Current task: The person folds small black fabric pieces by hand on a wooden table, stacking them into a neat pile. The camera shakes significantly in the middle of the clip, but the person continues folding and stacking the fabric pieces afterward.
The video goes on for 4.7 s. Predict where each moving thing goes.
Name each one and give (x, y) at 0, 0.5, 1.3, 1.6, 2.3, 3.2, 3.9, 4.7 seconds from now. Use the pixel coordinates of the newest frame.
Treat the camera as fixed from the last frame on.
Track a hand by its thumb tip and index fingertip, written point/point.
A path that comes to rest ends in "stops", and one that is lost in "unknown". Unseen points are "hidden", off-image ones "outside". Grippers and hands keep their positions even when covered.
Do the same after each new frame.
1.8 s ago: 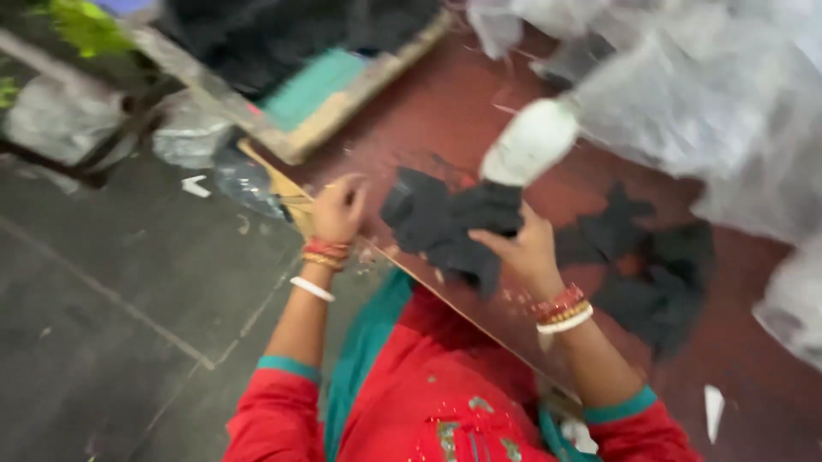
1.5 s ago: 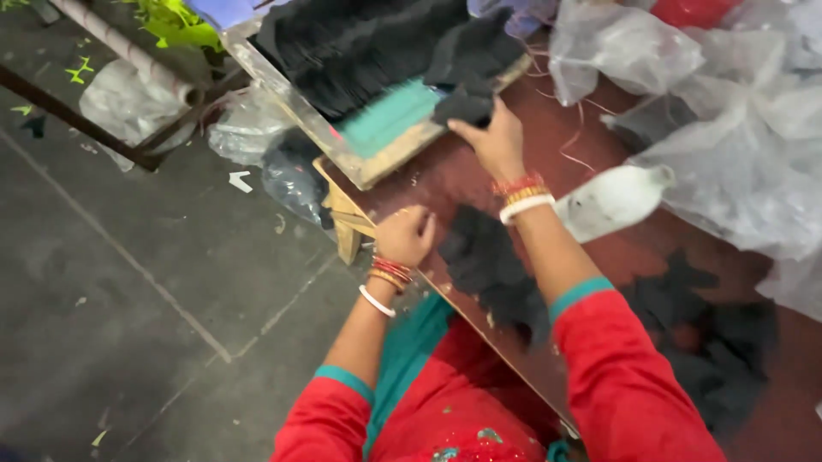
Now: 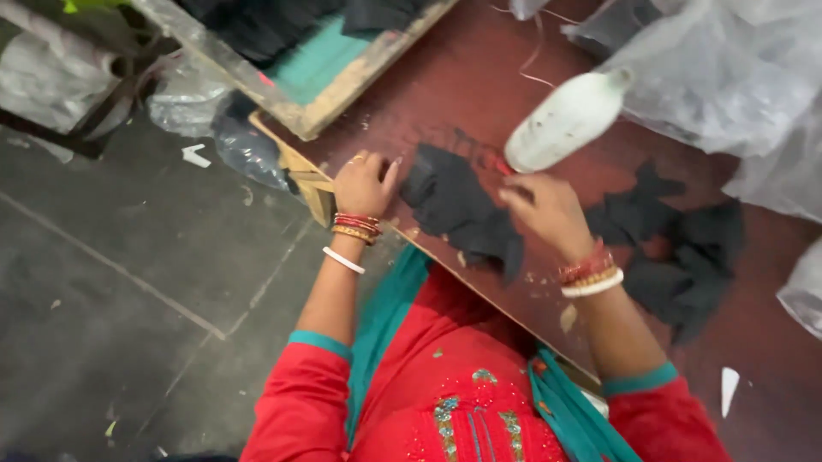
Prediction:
stack of perforated black fabric pieces: (460, 208) (476, 210) (475, 218) (499, 213) (524, 215) (528, 207) (517, 228) (512, 234)
left hand: (399, 162)/(381, 167) (469, 201)/(440, 174) (477, 219)/(470, 195) (479, 201)/(478, 187) (522, 230)/(497, 158) (530, 233)/(513, 160) (508, 248)/(499, 174) (439, 156)/(446, 145)
right hand: (505, 196)/(510, 181) (476, 249)/(496, 195) (508, 228)/(520, 203) (487, 234)/(506, 204) (526, 236)/(553, 170) (522, 225)/(537, 209) (505, 247)/(527, 198) (506, 248)/(519, 222)

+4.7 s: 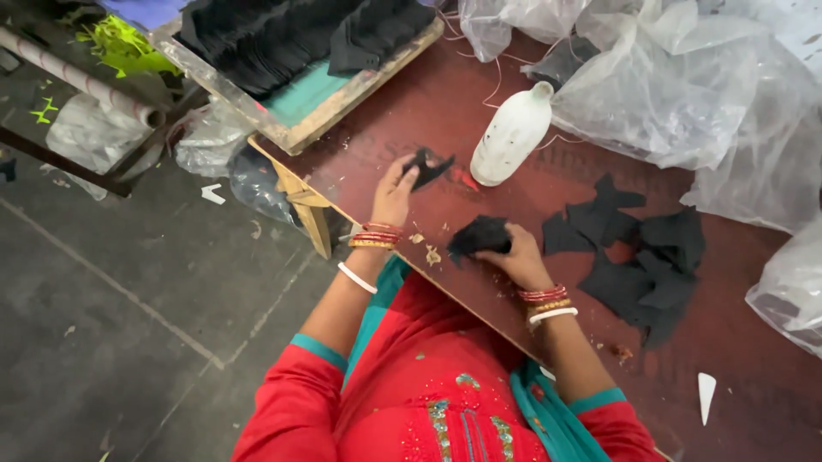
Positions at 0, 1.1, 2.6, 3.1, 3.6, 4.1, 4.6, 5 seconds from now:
stack of perforated black fabric pieces: (480, 237) (492, 229) (367, 63) (366, 66) (366, 57) stops
bunch of black fabric cutouts: (673, 235) (673, 235) (673, 235) (673, 235) (673, 235) (699, 254) (670, 242) (712, 227)
left hand: (415, 169)/(422, 160) (493, 247)/(492, 210) (396, 182)/(393, 181) (397, 183)/(394, 183) (393, 186)/(394, 177) (576, 302)/(591, 275) (636, 334)/(661, 312) (639, 347)/(666, 321)
right hand: (479, 255)/(492, 231) (483, 246)/(489, 223) (367, 80)/(385, 41) (359, 81)/(389, 41) (497, 260)/(502, 239) (732, 257)/(758, 260) (674, 250)/(695, 262) (702, 239)/(739, 222)

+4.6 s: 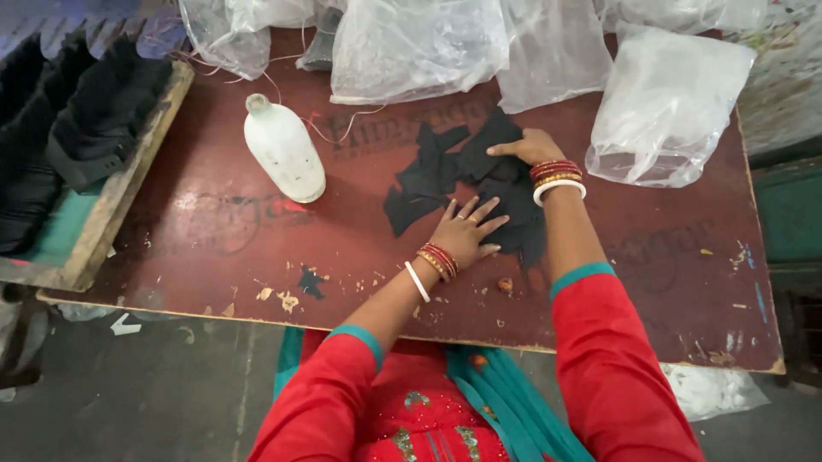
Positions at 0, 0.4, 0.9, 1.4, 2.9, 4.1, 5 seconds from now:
bunch of black fabric cutouts: (492, 145) (496, 122) (403, 235) (398, 251) (399, 203) (375, 236) (375, 236)
pile of folded black fabric pieces: hidden hidden hidden hidden hidden (401, 304) (304, 284)
left hand: (497, 251)/(506, 218) (502, 262)/(510, 225) (398, 258)/(378, 207) (394, 276)/(375, 218) (402, 238)/(389, 189) (399, 308)/(405, 281) (405, 300)/(400, 277)
right hand: (492, 153)/(520, 150) (490, 139)/(510, 105) (408, 257)/(418, 197) (409, 277)/(413, 203) (489, 284)/(485, 272) (416, 303)/(410, 295) (442, 298)/(436, 285)

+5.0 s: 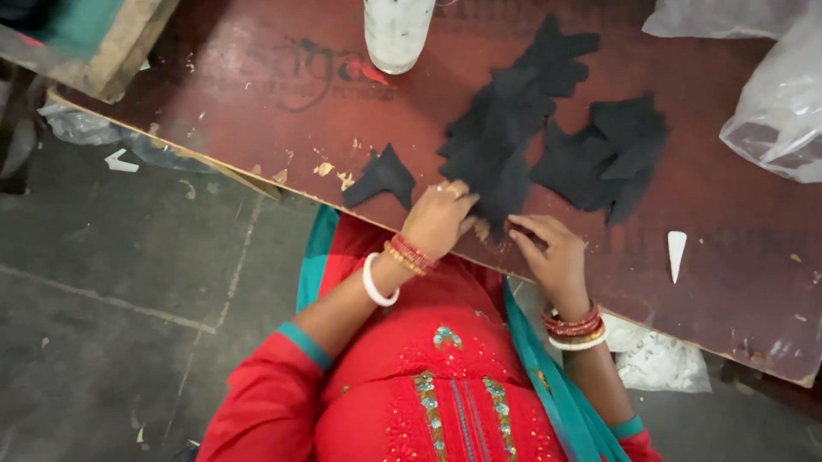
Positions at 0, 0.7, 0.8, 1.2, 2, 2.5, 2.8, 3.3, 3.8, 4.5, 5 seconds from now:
left hand: (471, 224)/(473, 198) (464, 249)/(461, 226) (459, 256)/(454, 233) (449, 218)/(427, 169) (467, 236)/(466, 213) (491, 231)/(474, 199) (486, 223)/(482, 203) (468, 225)/(461, 200) (493, 206)/(486, 178) (475, 230)/(475, 210) (384, 201)/(367, 166)
right hand: (516, 233)/(514, 218) (495, 254)/(488, 241) (520, 244)/(518, 230) (519, 228)/(519, 216) (502, 248)/(498, 236) (531, 213)/(530, 202) (503, 198)/(502, 187) (540, 228)/(541, 217) (532, 196)/(532, 184) (502, 237)/(497, 226) (542, 238)/(543, 226)

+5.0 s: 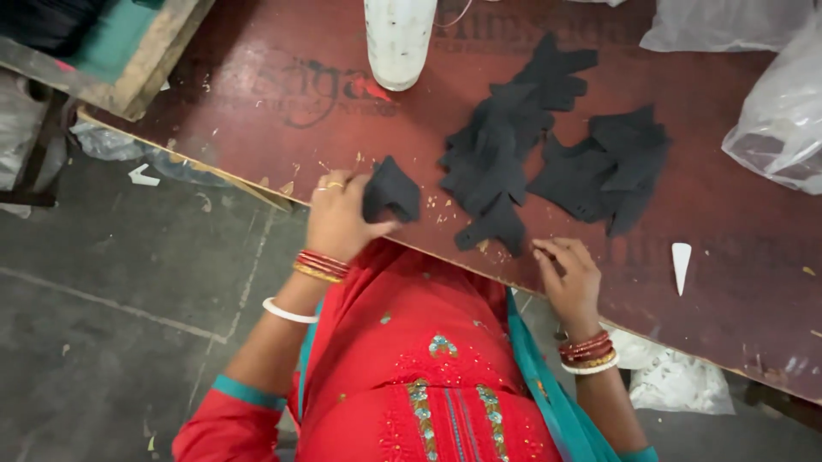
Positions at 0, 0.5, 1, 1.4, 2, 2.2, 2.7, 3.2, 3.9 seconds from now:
small black fabric piece: (495, 227) (481, 220) (479, 234) (389, 187) (389, 187) (389, 187) hidden hidden hidden
small black fabric piece: hidden hidden hidden (479, 199) (488, 224) (499, 219) (403, 187) (389, 183) hidden
small black fabric piece: hidden hidden hidden hidden hidden hidden (502, 228) (488, 226) (391, 186)
left hand: (385, 218)/(368, 184) (477, 237)/(471, 221) (463, 255)/(455, 233) (491, 215)/(473, 179) (476, 245)/(486, 219) (477, 242)/(485, 214) (415, 217)/(409, 187) (482, 240)/(483, 219) (491, 194)/(470, 169)
right hand: (539, 253)/(540, 241) (492, 219)/(491, 209) (550, 251)/(551, 242) (534, 235)/(534, 224) (500, 229)/(498, 217) (503, 258)/(499, 246) (539, 242)/(539, 232) (502, 229)/(498, 219) (531, 224)/(531, 213)

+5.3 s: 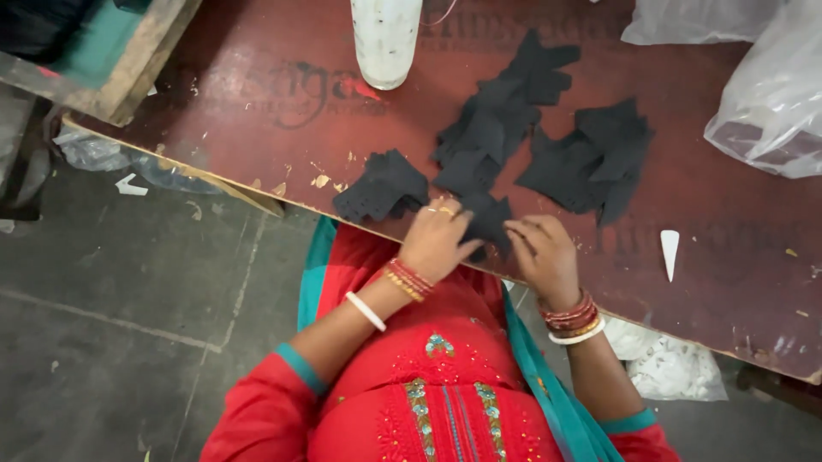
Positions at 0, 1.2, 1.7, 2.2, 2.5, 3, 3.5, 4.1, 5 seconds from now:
bunch of black fabric cutouts: (478, 137) (478, 137) (478, 137) (478, 137) (478, 137) (478, 137) (478, 137) (510, 163) (489, 178)
pile of folded black fabric pieces: (383, 185) (391, 186) (273, 128) (280, 132) stops
small black fabric piece: hidden (466, 224) (466, 224) (470, 212) (430, 223) (426, 220) (316, 145) (335, 143) (335, 143)
small black fabric piece: hidden hidden hidden hidden (464, 184) (464, 184) (464, 184) (480, 196) (390, 207)
left hand: (474, 240)/(466, 213) (415, 219)/(421, 173) (309, 148)/(301, 112) (473, 256)/(476, 232) (414, 242)/(401, 209) (417, 237)/(406, 223) (377, 198)/(351, 166) (482, 205)/(506, 163) (386, 227)/(379, 207)
right hand: (512, 233)/(511, 224) (534, 262)/(534, 250) (535, 259)/(535, 247) (522, 250)/(522, 238) (496, 246)/(495, 235) (439, 237)/(434, 228) (504, 230)/(501, 220) (552, 209)/(554, 199) (408, 217)/(405, 210)

